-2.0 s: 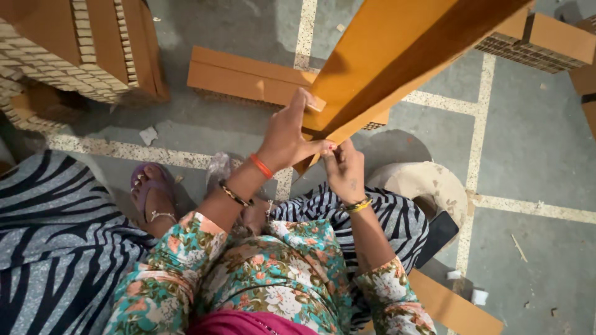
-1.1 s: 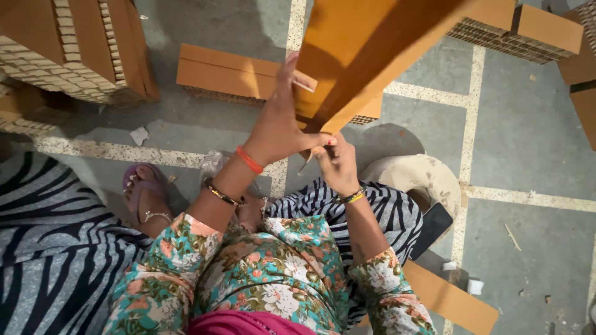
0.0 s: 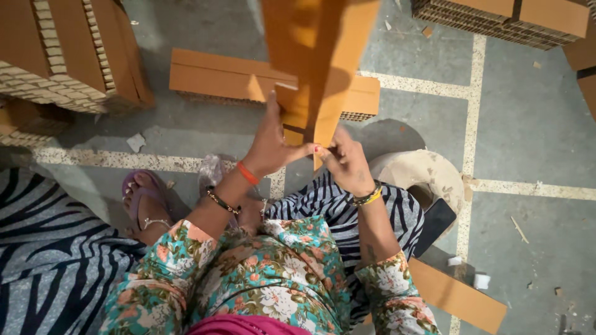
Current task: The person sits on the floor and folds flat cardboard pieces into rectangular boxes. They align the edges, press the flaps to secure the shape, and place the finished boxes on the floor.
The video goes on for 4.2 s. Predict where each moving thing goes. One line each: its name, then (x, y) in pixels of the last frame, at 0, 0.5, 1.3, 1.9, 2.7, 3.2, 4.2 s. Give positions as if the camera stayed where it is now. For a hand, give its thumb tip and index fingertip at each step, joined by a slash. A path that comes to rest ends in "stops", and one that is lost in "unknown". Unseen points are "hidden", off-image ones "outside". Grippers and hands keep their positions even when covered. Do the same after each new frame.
folded orange cardboard sheet with notch: (317, 61) (326, 53) (411, 48) (366, 52) (345, 45) (323, 72) (281, 132)
left hand: (317, 145)/(286, 87) (318, 127)/(280, 87) (330, 154)/(298, 87) (326, 137)/(307, 108) (323, 128)/(297, 96) (297, 144)/(281, 101) (263, 150)/(271, 123)
right hand: (319, 149)/(318, 132) (318, 129)/(322, 118) (326, 153)/(325, 146) (324, 138)/(322, 132) (317, 143)/(317, 127) (361, 122)/(406, 91) (293, 143)/(294, 123)

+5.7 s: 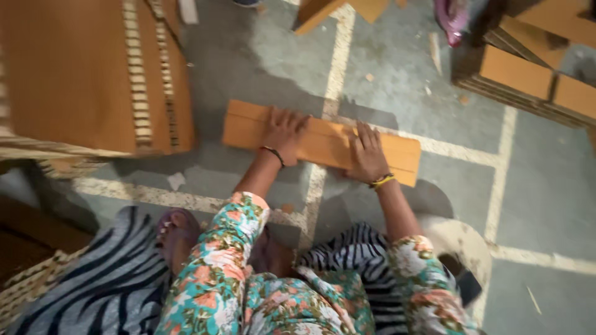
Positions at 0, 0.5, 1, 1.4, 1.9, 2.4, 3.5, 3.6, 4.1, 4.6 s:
folded orange cardboard sheet with notch: (322, 141) (324, 138) (320, 161) (316, 189) (311, 183) (309, 189) stops
long honeycomb cardboard block: (321, 152) (324, 142) (320, 178) (318, 205) (320, 180) (317, 204) (317, 201) (316, 205) (313, 193) (315, 197)
left hand: (293, 155)/(308, 116) (301, 158)/(310, 115) (296, 181)/(307, 138) (260, 203)/(262, 157) (257, 198)/(246, 153) (255, 205)/(249, 156) (317, 197)/(315, 168) (313, 207)/(313, 168) (248, 173)/(248, 156) (248, 165)/(247, 154)
right hand: (343, 173)/(353, 133) (332, 166)/(346, 122) (327, 188)/(344, 147) (350, 209)/(372, 176) (373, 189)/(380, 181) (357, 194)/(370, 182) (316, 179)/(319, 172) (315, 182)/(319, 172) (385, 189)/(387, 185) (387, 189)/(388, 186)

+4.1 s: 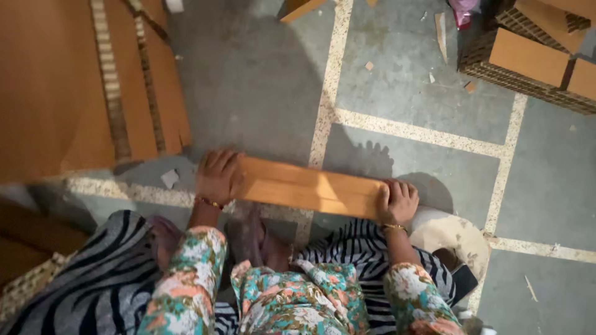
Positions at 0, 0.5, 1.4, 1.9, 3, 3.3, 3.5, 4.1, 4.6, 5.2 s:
left hand: (241, 173)/(240, 156) (241, 164)/(240, 153) (308, 203)/(312, 168) (264, 201)/(271, 159) (241, 192)/(250, 152) (306, 204)/(311, 166) (306, 194)/(313, 167) (307, 205)/(312, 167) (312, 178)/(315, 156) (310, 181)/(313, 159)
right hand: (384, 186)/(386, 181) (386, 185)/(388, 181) (309, 206)/(322, 168) (348, 217)/(357, 173) (366, 222)/(381, 178) (307, 210)/(323, 167) (305, 207)/(319, 168) (305, 206)/(320, 166) (310, 200)/(323, 162) (314, 191)/(322, 163)

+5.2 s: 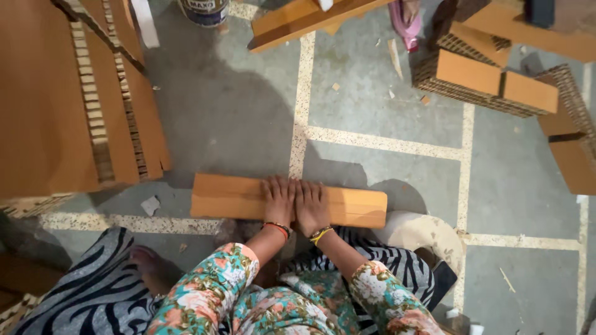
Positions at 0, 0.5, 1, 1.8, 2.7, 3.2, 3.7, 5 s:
left hand: (290, 200)/(290, 178) (265, 223)/(260, 177) (254, 223)/(260, 179) (295, 220)/(296, 182) (296, 222)/(297, 180) (229, 220)/(221, 173) (227, 218)/(221, 172) (304, 219)/(301, 186)
right hand: (294, 208)/(299, 181) (324, 227)/(335, 184) (328, 225)/(339, 185) (315, 224)/(327, 182) (325, 207)/(330, 185) (375, 190)/(378, 189) (375, 190)/(378, 189) (305, 188)/(306, 183)

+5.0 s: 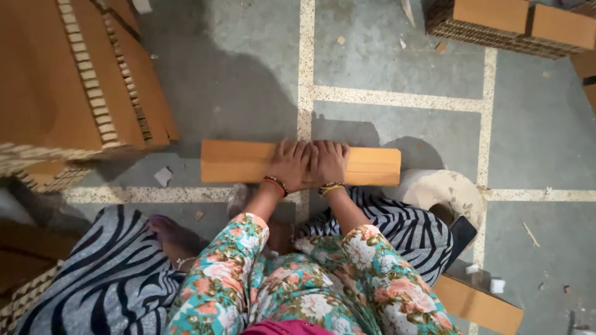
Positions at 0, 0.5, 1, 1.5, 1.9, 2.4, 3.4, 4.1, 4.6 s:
left hand: (315, 182)/(310, 149) (204, 136)/(198, 140) (197, 135)/(197, 144) (246, 148)/(240, 140) (289, 145)/(276, 133) (284, 143)/(276, 132) (329, 148)/(322, 143) (239, 148)/(231, 142) (215, 135)/(213, 134)
right hand: (314, 149)/(315, 144) (392, 142)/(392, 148) (390, 141)/(390, 147) (326, 146)/(331, 141) (282, 147)/(281, 135) (280, 145)/(281, 135) (395, 142)/(394, 149) stops

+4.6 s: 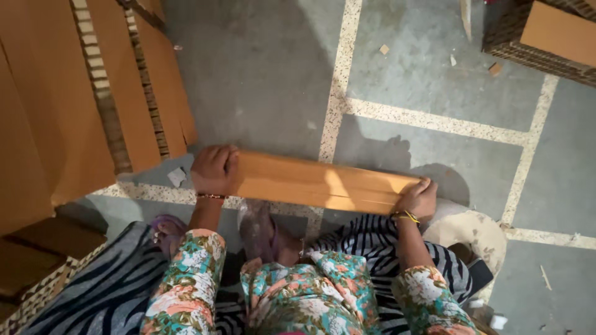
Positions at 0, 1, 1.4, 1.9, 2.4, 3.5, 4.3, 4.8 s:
left hand: (235, 152)/(233, 150) (293, 162)/(286, 153) (292, 167)/(283, 153) (240, 149)/(234, 147) (225, 147)/(222, 146) (218, 131)/(212, 147) (229, 143)/(220, 148) (317, 174)/(312, 169)
right hand: (425, 178)/(422, 181) (287, 166)/(288, 154) (285, 165)/(285, 156) (368, 174)/(374, 168) (426, 179)/(422, 182) (412, 172)/(416, 183) (416, 177)/(419, 177) (318, 175)/(320, 168)

